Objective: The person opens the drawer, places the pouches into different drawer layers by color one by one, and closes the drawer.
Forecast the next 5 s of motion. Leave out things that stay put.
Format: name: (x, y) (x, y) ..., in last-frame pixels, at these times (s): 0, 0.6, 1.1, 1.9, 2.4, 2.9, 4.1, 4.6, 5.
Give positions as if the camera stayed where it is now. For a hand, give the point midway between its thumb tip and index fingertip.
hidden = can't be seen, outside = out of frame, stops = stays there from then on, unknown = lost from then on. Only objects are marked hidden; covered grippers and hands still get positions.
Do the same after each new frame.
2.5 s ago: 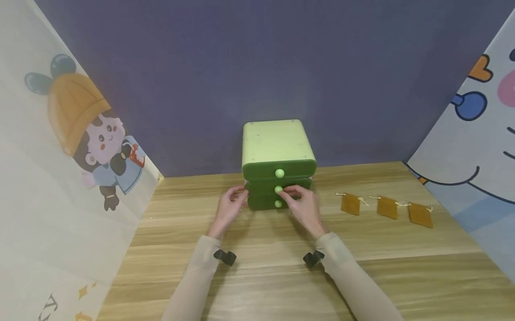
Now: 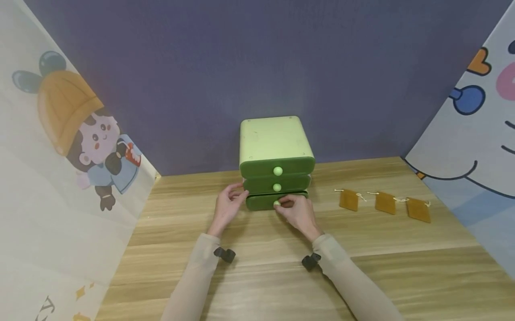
green drawer with round knob: (277, 202) (277, 203) (277, 204) (277, 206) (277, 208) (278, 210) stops
right hand: (279, 205) (279, 209) (279, 213) (280, 218) (280, 222) (281, 225) (285, 231) (306, 211) (327, 201)

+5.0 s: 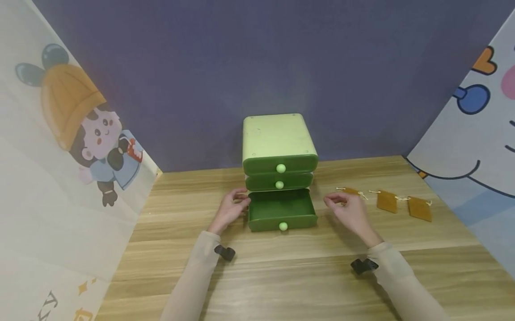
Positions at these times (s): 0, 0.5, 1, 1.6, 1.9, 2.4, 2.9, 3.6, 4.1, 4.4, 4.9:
orange drawstring pouch: (350, 193) (350, 193) (350, 193) (350, 196) (350, 197) (351, 197) (350, 198) (350, 199) (346, 199) (345, 200) (341, 200)
right hand: (329, 200) (348, 198) (354, 200) (354, 201) (355, 203) (355, 205) (356, 206) (356, 205) (353, 203) stops

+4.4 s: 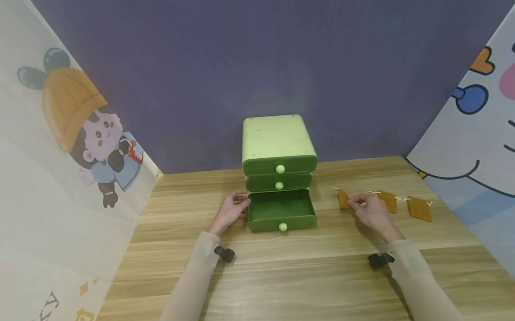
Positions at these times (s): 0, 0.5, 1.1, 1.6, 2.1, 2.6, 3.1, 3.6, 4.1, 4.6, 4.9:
orange drawstring pouch: (344, 200) (340, 200) (337, 201) (333, 202) (324, 203) (314, 205) (303, 205) (295, 206) (291, 206) (286, 212) (286, 212)
right hand: (352, 203) (350, 205) (346, 206) (343, 207) (335, 208) (326, 210) (312, 209) (305, 209) (300, 209) stops

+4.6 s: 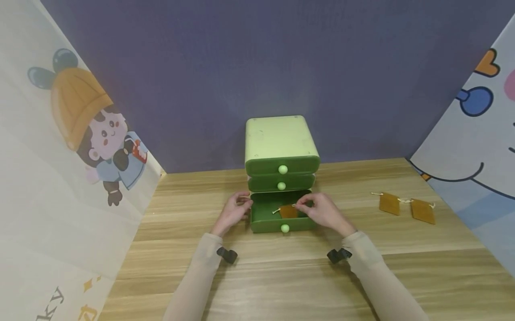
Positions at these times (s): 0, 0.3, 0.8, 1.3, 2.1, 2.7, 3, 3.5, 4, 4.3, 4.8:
right hand: (299, 209) (300, 208) (309, 206) (317, 202) (338, 204) (354, 207) (360, 208) (374, 208) (388, 205) (392, 207) (396, 210)

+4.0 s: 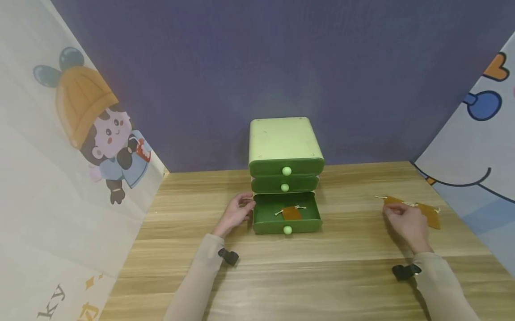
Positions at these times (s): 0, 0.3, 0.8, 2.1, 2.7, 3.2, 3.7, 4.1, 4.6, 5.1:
orange drawstring pouch: (393, 203) (393, 203) (394, 207) (393, 207) (390, 206) (385, 205) (379, 204) (369, 204) (358, 205) (344, 208)
right hand: (392, 209) (396, 211) (401, 214) (404, 214) (402, 211) (394, 208) (388, 206) (377, 205) (366, 207) (351, 211)

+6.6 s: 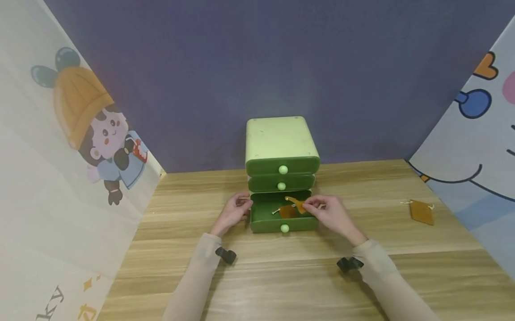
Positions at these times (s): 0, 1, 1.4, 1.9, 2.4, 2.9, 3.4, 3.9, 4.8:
orange drawstring pouch: (300, 205) (291, 210) stops
right hand: (306, 208) (302, 206) (303, 205) (308, 205) (316, 203) (331, 204) (341, 204) (355, 207) (387, 209)

